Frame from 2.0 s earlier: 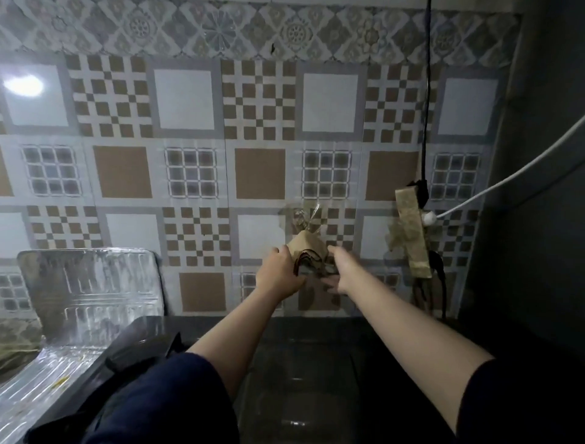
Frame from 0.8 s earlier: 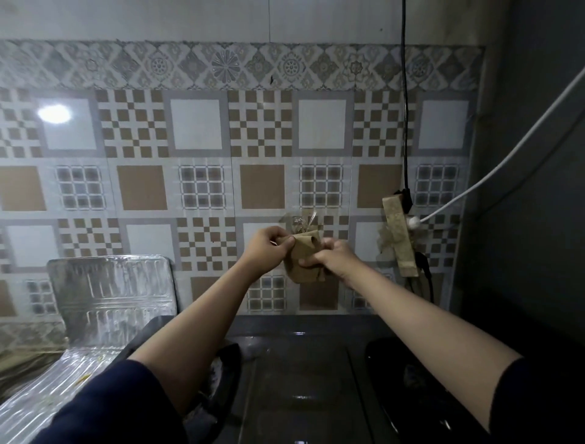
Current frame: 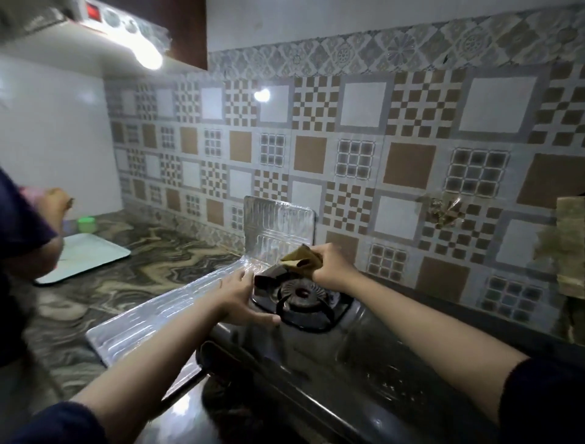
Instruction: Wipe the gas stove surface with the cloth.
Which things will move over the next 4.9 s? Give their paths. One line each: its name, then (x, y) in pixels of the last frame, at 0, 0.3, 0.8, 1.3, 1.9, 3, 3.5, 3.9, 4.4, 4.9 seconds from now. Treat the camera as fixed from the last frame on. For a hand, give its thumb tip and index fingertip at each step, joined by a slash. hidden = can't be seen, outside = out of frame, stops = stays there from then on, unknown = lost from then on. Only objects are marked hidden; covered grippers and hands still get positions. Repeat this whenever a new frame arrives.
tan folded cloth: (302, 260) (235, 288) (231, 311) (250, 326) (250, 279) (239, 315) (235, 331) (281, 349) (226, 291) (228, 309)
left hand: (285, 319)/(252, 272) (255, 340)/(210, 302) (249, 345)/(206, 298) (248, 346)/(207, 299) (249, 344)/(212, 293) (251, 347)/(219, 291) (250, 349)/(219, 291) (250, 347)/(220, 293) (251, 347)/(226, 292) (251, 347)/(227, 294)
right hand: (308, 275)/(305, 272) (250, 291)/(234, 281) (256, 316)/(225, 298) (273, 330)/(251, 321) (261, 285)/(261, 276) (249, 324)/(248, 313) (244, 334)/(249, 324) (293, 352)/(294, 352) (232, 301)/(232, 293) (239, 319)/(236, 314)

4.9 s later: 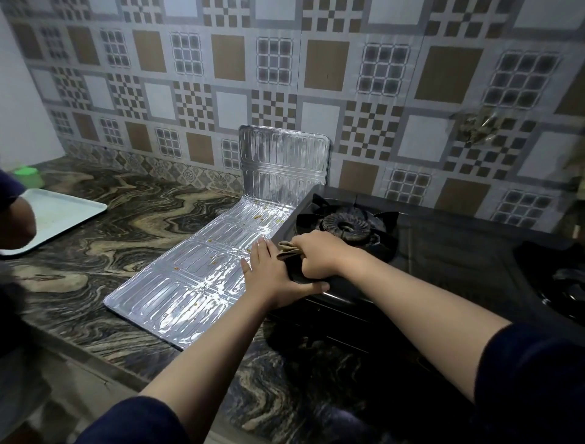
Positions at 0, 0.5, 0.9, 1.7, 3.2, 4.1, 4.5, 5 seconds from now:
tan folded cloth: (290, 254) (343, 270) (387, 287) (428, 205) (411, 280) (473, 313) (497, 231) (422, 228)
left hand: (327, 287)/(273, 238) (327, 287)/(267, 238) (331, 282)/(287, 232) (357, 269)/(311, 240) (360, 271)/(311, 243) (360, 269)/(311, 242) (430, 300)/(395, 249) (456, 323)/(411, 254)
right hand: (306, 262)/(299, 257) (361, 277)/(340, 268) (413, 294)/(371, 268) (440, 221)/(422, 202) (443, 302)/(404, 261) (506, 324)/(451, 318) (509, 245)/(496, 238) (443, 235)/(418, 215)

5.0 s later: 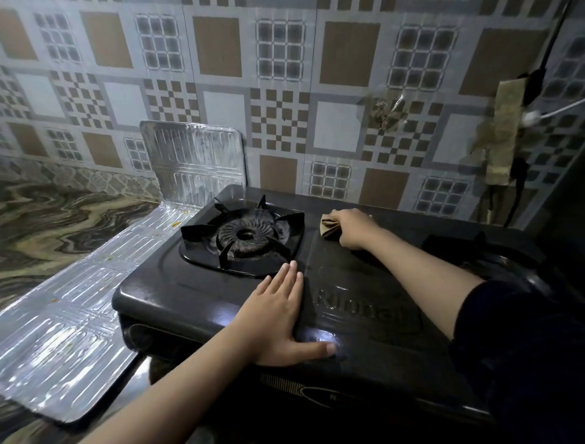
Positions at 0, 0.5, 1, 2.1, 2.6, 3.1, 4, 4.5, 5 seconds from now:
tan folded cloth: (330, 228) (326, 248) (323, 283) (345, 343) (399, 313) (362, 215) (362, 264) (362, 302) (369, 329)
left hand: (332, 350)/(302, 264) (335, 348)/(302, 266) (334, 346)/(300, 267) (329, 377)/(299, 266) (330, 374)/(299, 266) (353, 349)/(323, 258) (352, 349)/(323, 260) (352, 353)/(322, 261) (350, 358)/(320, 260)
right hand: (349, 236)/(327, 213) (343, 265)/(332, 228) (342, 310)/(321, 260) (386, 352)/(330, 315) (418, 312)/(394, 317) (378, 229)/(359, 206) (381, 284)/(366, 256) (392, 325)/(358, 277) (405, 357)/(358, 303)

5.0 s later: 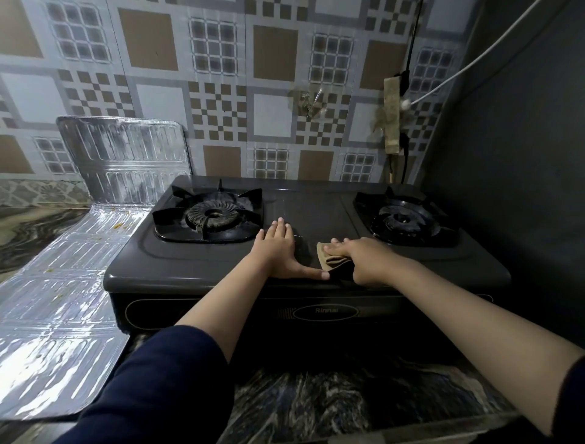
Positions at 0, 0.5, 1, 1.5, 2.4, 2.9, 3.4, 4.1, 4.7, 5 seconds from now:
tan folded cloth: (333, 258) (345, 267) (367, 238) (329, 171) (323, 199) (329, 217) (338, 226) (367, 263) (470, 234) (464, 254)
left hand: (326, 277)/(286, 221) (326, 277)/(286, 221) (327, 277)/(287, 221) (328, 226)/(302, 201) (328, 225)/(302, 203) (326, 226)/(301, 203) (327, 228)/(302, 203) (335, 232)/(302, 204) stops
right hand: (359, 268)/(321, 244) (372, 266)/(334, 261) (380, 233)/(364, 242) (339, 183)/(332, 180) (336, 208)/(332, 204) (342, 227)/(331, 219) (355, 238)/(335, 228) (396, 269)/(357, 245) (482, 248)/(463, 229) (486, 274)/(465, 242)

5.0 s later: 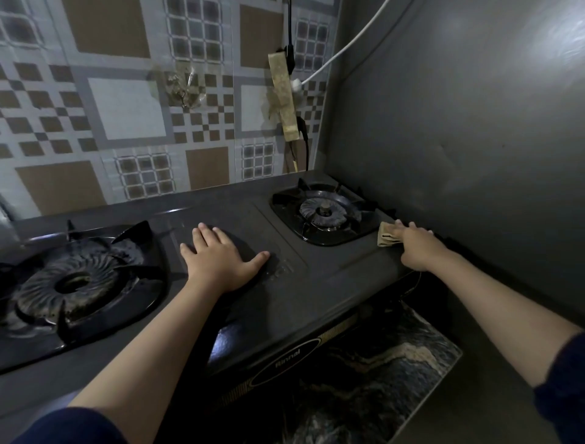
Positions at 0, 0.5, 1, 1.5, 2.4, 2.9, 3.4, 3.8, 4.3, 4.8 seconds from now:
tan folded cloth: (389, 235) (377, 245) (359, 257) (339, 267) (295, 259) (363, 259) (388, 185) (308, 157) (217, 196) (257, 190)
left hand: (266, 253)/(213, 226) (266, 253)/(213, 227) (267, 254)/(213, 227) (267, 254)/(213, 226) (263, 255)/(212, 225) (283, 257)/(215, 226) (294, 232)/(249, 207) (267, 219)/(231, 204) stops
right hand: (413, 251)/(387, 223) (394, 268)/(383, 232) (374, 281)/(367, 240) (358, 292)/(340, 249) (322, 262)/(275, 245) (387, 259)/(343, 255) (395, 194)/(384, 176) (321, 168)/(305, 163) (242, 193)/(205, 192) (277, 181)/(248, 192)

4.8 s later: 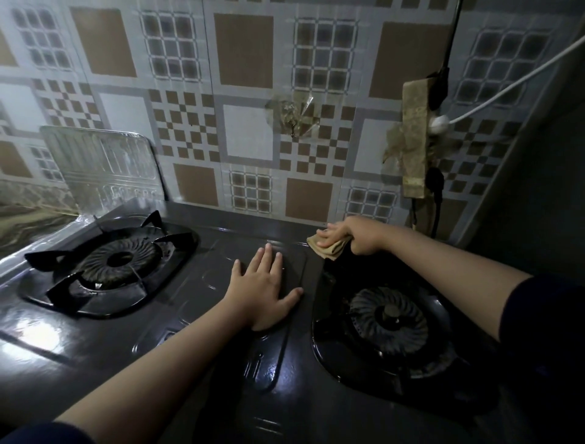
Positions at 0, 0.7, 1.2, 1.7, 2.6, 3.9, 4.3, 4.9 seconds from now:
tan folded cloth: (328, 244) (312, 220) (304, 249) (331, 247) (397, 238) (411, 247) (440, 255) (449, 259)
right hand: (359, 243)/(317, 242) (333, 224)/(308, 225) (327, 244)/(301, 246) (358, 239)/(335, 254) (399, 222)/(389, 226) (409, 253)/(415, 238) (436, 262)/(442, 247) (447, 273)/(456, 259)

